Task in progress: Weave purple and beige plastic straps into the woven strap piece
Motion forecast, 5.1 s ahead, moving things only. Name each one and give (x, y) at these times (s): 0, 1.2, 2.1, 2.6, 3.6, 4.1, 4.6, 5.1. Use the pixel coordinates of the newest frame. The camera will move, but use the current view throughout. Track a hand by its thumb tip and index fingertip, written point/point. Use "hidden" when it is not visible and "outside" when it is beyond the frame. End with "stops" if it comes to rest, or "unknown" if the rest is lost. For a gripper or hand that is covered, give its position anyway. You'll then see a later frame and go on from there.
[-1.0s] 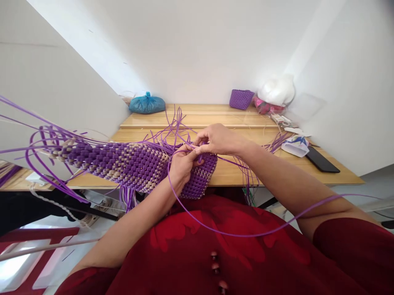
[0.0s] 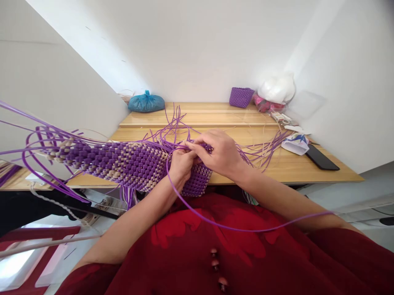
purple and beige woven strap piece: (140, 165) (140, 166) (140, 166) (141, 165) (144, 164) (170, 165) (180, 165) (182, 166)
long purple plastic strap: (231, 229) (227, 194) (223, 176) (228, 132) (220, 121) (245, 128) (246, 202) (246, 202)
left hand: (206, 147)/(197, 147) (202, 143)/(193, 145) (205, 146)/(197, 145) (207, 147)/(199, 148) (206, 144)/(200, 144) (155, 140)/(156, 135) (166, 147)/(161, 144) (165, 145)/(164, 141)
right hand: (193, 147)/(194, 149) (198, 170)/(200, 171) (194, 174)/(199, 176) (204, 138)/(206, 140) (207, 139)/(212, 140) (223, 134)/(229, 135) (230, 135)/(229, 137) (232, 171)/(231, 168)

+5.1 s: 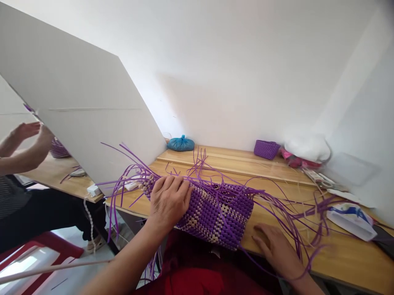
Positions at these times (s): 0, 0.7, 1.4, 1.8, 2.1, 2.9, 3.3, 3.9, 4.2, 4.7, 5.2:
purple and beige woven strap piece: (200, 211) (205, 208) (204, 209) (206, 210) (208, 210) (197, 194) (196, 195) (203, 200) (204, 201) (199, 203) (200, 210)
left hand: (190, 186)/(190, 183) (188, 186)/(191, 181) (186, 187)/(188, 182) (185, 188)/(188, 184) (185, 191)/(188, 186) (220, 213)/(221, 209) (230, 219)/(231, 212) (203, 188)/(202, 183) (197, 182)/(191, 178) unknown
right hand: (255, 233)/(254, 228) (260, 236)/(253, 229) (260, 236)/(254, 229) (259, 235)/(255, 229) (256, 236)/(253, 229) (251, 217)/(251, 211) (242, 197)/(243, 187) (230, 195)/(233, 197) (239, 172)/(242, 176) (258, 177)/(251, 185) (257, 185)/(251, 192)

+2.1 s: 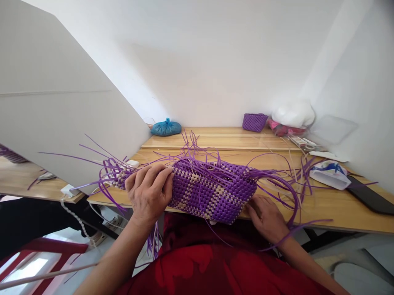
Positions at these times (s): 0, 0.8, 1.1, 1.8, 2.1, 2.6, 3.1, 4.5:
purple and beige woven strap piece: (197, 190) (185, 176) (184, 177) (191, 181) (192, 182) (186, 185) (186, 192) (183, 203)
left hand: (170, 175)/(172, 169) (211, 190)/(211, 187) (222, 195)/(223, 187) (189, 169)/(187, 164) (181, 164)/(174, 161) unknown
right hand: (248, 205)/(245, 199) (242, 189)/(242, 183) (232, 171)/(232, 161) (220, 171)/(223, 172) (227, 146)/(230, 150) (246, 147)/(240, 157) (246, 155)/(239, 164) (247, 164)/(239, 166)

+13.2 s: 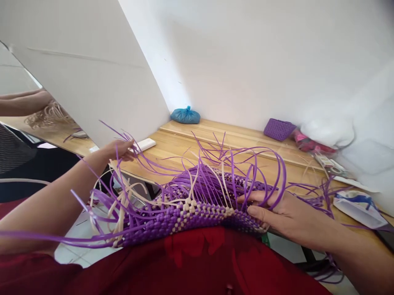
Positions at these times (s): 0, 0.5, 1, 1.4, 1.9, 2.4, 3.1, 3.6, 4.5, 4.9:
purple and beige woven strap piece: (191, 211) (190, 213) (204, 206) (203, 199) (204, 193) (199, 183) (210, 172) (200, 172) (195, 168) (202, 163)
right hand: (248, 208)/(243, 213) (245, 199)/(253, 215) (245, 185)/(249, 201) (232, 200)/(229, 201) (227, 204)/(221, 201) (230, 157)/(231, 164) (280, 112)/(285, 135) (257, 166)/(258, 158) (254, 156)/(252, 162) (264, 147)/(259, 153)

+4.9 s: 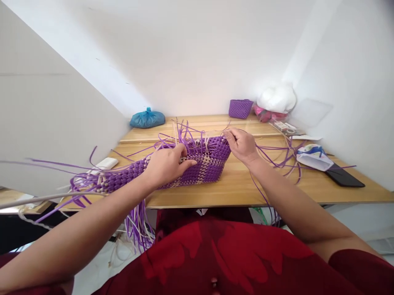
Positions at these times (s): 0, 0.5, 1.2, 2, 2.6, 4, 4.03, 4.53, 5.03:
purple and beige woven strap piece: (169, 168) (175, 164) (184, 160) (173, 166) (175, 167) (171, 166) (173, 166) (172, 160) (172, 162)
left hand: (194, 159)/(184, 154) (197, 158)/(187, 157) (203, 174)/(199, 174) (204, 174)/(191, 168) (204, 162)/(199, 160) (133, 183)/(140, 198) (132, 187)/(137, 200) (123, 145)/(126, 148) (132, 138)/(126, 143)
right hand: (225, 130)/(224, 137) (223, 129)/(224, 140) (224, 125)/(220, 137) (227, 124)/(224, 137) (227, 133)/(225, 139) (213, 145)/(216, 152) (213, 145)/(216, 152) (214, 147)/(216, 152) (208, 153)/(215, 159)

